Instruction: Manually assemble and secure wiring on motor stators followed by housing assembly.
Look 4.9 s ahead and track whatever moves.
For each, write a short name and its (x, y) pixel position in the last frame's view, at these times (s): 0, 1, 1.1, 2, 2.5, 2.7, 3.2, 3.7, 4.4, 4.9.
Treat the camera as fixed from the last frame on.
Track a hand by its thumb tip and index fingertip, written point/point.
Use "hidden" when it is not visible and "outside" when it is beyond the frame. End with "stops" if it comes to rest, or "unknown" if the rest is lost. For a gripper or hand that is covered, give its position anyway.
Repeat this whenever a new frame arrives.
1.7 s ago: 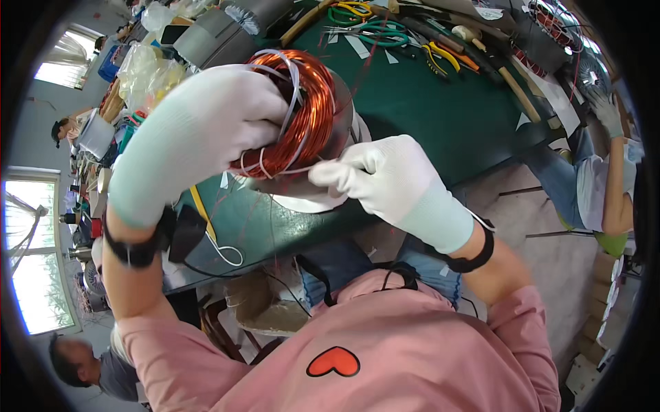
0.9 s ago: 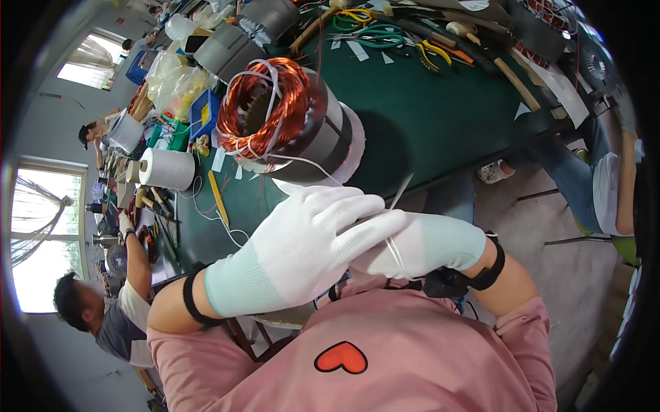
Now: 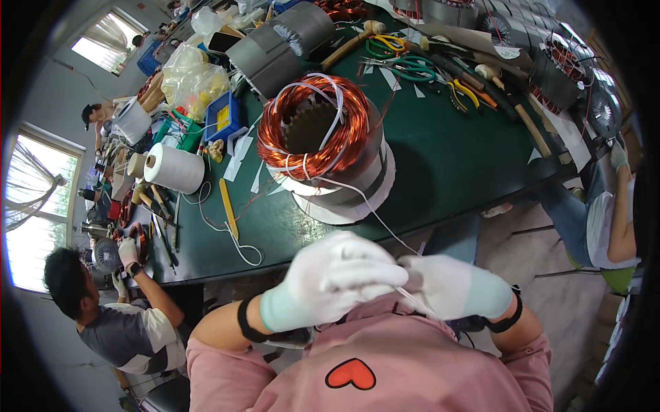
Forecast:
white lacing cord: (376, 216) (373, 207) (373, 207) (434, 248) (442, 253) (427, 254) (488, 260) (499, 257) (465, 298) (415, 241)
long metal lacing needle: hidden hidden hidden hidden hidden hidden (585, 211) (614, 216) hidden hidden
left hand: (383, 289)/(398, 276) (371, 274)/(407, 248) (365, 274)/(399, 248) (440, 302)/(444, 280) (444, 300)/(480, 271) (442, 303)/(462, 293) (431, 258)/(428, 256) (437, 257)/(437, 257) (364, 288)/(358, 287) (242, 380)/(263, 348)
right hand: (398, 295)/(379, 285) (390, 275)/(380, 266) (396, 269)/(387, 269) (372, 293)/(379, 297) (345, 323)/(358, 326) (364, 322)/(355, 323) (587, 231)/(577, 255) (614, 230)/(605, 248) unknown

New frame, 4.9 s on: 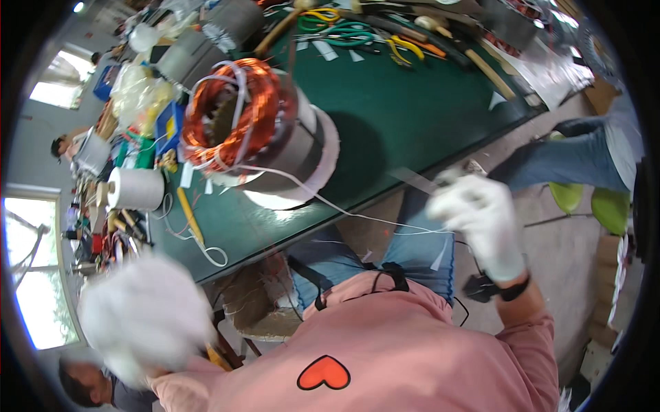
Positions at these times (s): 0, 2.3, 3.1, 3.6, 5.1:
white lacing cord: (345, 213) (366, 157) (258, 172) (258, 182) (400, 182)
long metal lacing needle: hidden (479, 117) (288, 118) (319, 103) hidden
left hand: (170, 382)/(196, 351) (240, 149)/(255, 133) (246, 174)/(242, 134) (255, 162)/(255, 131) (243, 179)/(229, 152)
right hand: (443, 208)/(435, 209) (475, 158)/(469, 159) (283, 152)/(279, 199) (323, 141)/(303, 192) (583, 174)/(572, 164)

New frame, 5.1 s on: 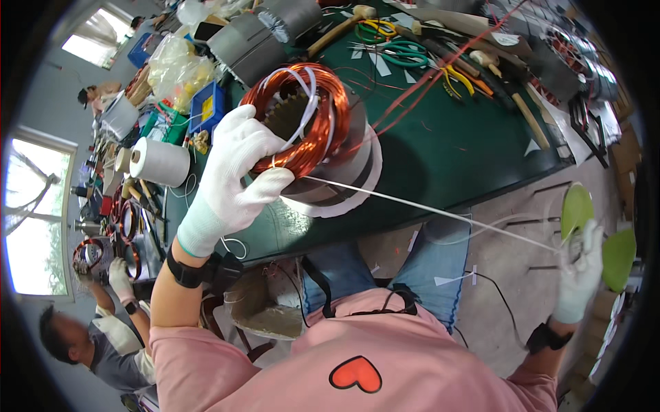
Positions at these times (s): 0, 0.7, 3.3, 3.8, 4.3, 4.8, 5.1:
motor stator with copper windings: (309, 134) (308, 137) (308, 152) (308, 152) (278, 118) (286, 125) (282, 122)
white lacing cord: (428, 208) (331, 179) (440, 196) (417, 229) (337, 131) (338, 155) (373, 166)
long metal lacing needle: hidden hidden hidden hidden hidden (415, 151) (473, 151)
left hand: (291, 182)/(280, 152) (279, 173)/(274, 137) (269, 68)/(265, 61) (364, 204)/(389, 199) (328, 176)/(303, 152) (333, 190)/(301, 152) (336, 190)/(282, 161)
right hand: (598, 232)/(590, 221) (346, 204)/(319, 221) unknown

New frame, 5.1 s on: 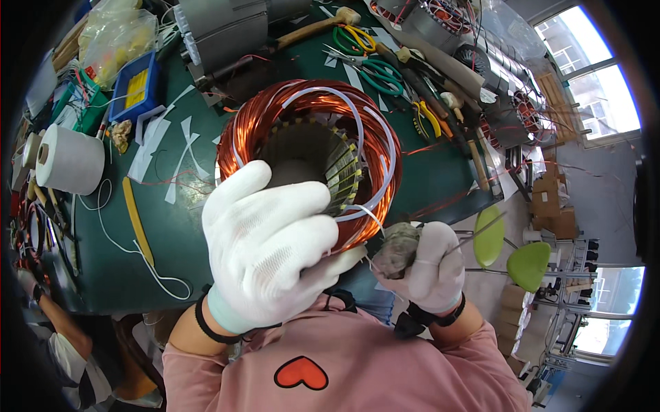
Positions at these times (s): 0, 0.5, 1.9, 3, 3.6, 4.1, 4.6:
motor stator with copper windings: (309, 170) (319, 174) (322, 187) (322, 162) (311, 166) stops
white lacing cord: (371, 218) (395, 243) (365, 258) (408, 246) (423, 274) (372, 265) (360, 250)
long metal lacing needle: (478, 231) (549, 273) (409, 256) hidden hidden (472, 300) hidden
left hand: (348, 253)/(320, 236) (343, 279)/(308, 275) (323, 240)/(332, 230) (284, 194)/(275, 172) (330, 271)/(363, 246) unknown
right hand: (426, 274)/(394, 258) (503, 336)/(440, 309) (399, 297)/(362, 309) (487, 284)/(478, 279) (520, 391)/(515, 381) (473, 308)/(446, 317) (458, 289)/(448, 281)

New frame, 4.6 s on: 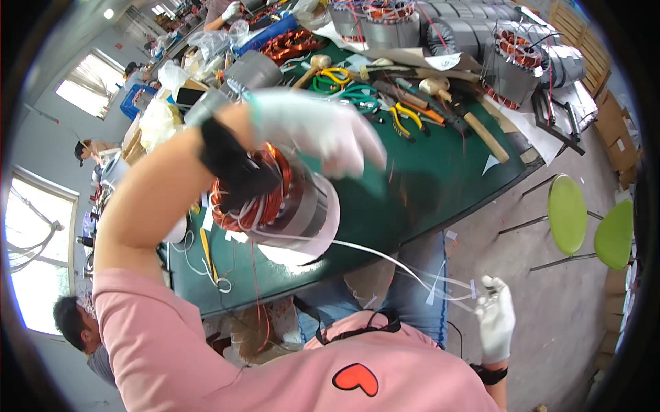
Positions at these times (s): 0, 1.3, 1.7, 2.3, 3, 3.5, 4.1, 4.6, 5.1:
motor stator with copper windings: (273, 201) (273, 201) (272, 191) (270, 198) (248, 201) (261, 198) (263, 200) (259, 195) (262, 200)
white lacing cord: (392, 260) (308, 191) (429, 257) (328, 262) (278, 224) (272, 244) (272, 235) (251, 237) (284, 237)
long metal lacing needle: hidden (253, 210) hidden hidden hidden (294, 272) (308, 266) (294, 204) (321, 278)
left hand: (344, 167)/(364, 167) (207, 195)/(222, 177) (263, 219)/(276, 207) (262, 228)/(271, 220) (303, 298)/(313, 285) (273, 235)/(279, 222) (271, 233)/(254, 197) (268, 228)/(260, 227) (275, 221)/(261, 211)
right hand: (508, 288)/(495, 280) (307, 248)/(280, 208) (604, 335)/(610, 320) (384, 264)/(372, 262) (296, 244)/(294, 268) (283, 271)/(283, 282) (282, 282)/(281, 285) (292, 246)/(272, 279) (287, 284)/(284, 279)

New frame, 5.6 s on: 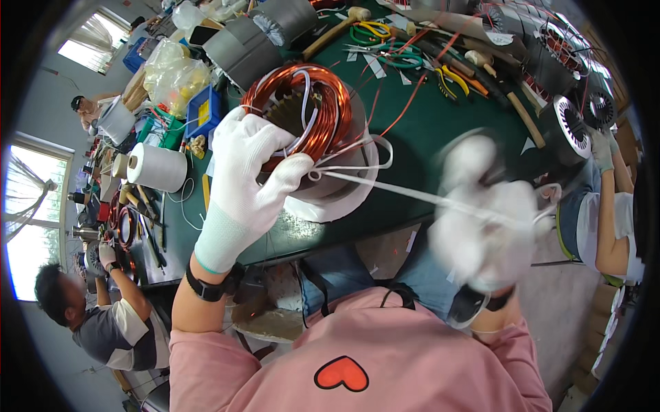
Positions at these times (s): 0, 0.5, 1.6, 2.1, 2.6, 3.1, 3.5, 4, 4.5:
white lacing cord: (397, 190) (416, 209) (364, 173) (416, 226) (396, 229) (354, 201) (369, 178) (339, 148) (364, 153)
long metal lacing needle: hidden hidden hidden hidden hidden (394, 135) (343, 115) (283, 97) (327, 111)
left hand: (306, 165)/(288, 151) (296, 173)/(282, 151) (169, 117)/(184, 81) (305, 171)/(331, 162) (292, 152)/(302, 137) (366, 274)/(371, 254) (376, 271)/(393, 233) (340, 160)/(310, 129) (334, 162)/(321, 136)
right hand: (551, 239)/(497, 281) (543, 244)/(533, 240) (364, 233)/(325, 205) (537, 319)/(543, 309) (535, 293)/(535, 281) (388, 184)/(374, 185) (466, 187)/(445, 198) (305, 96)/(314, 88) (324, 114)/(333, 112)

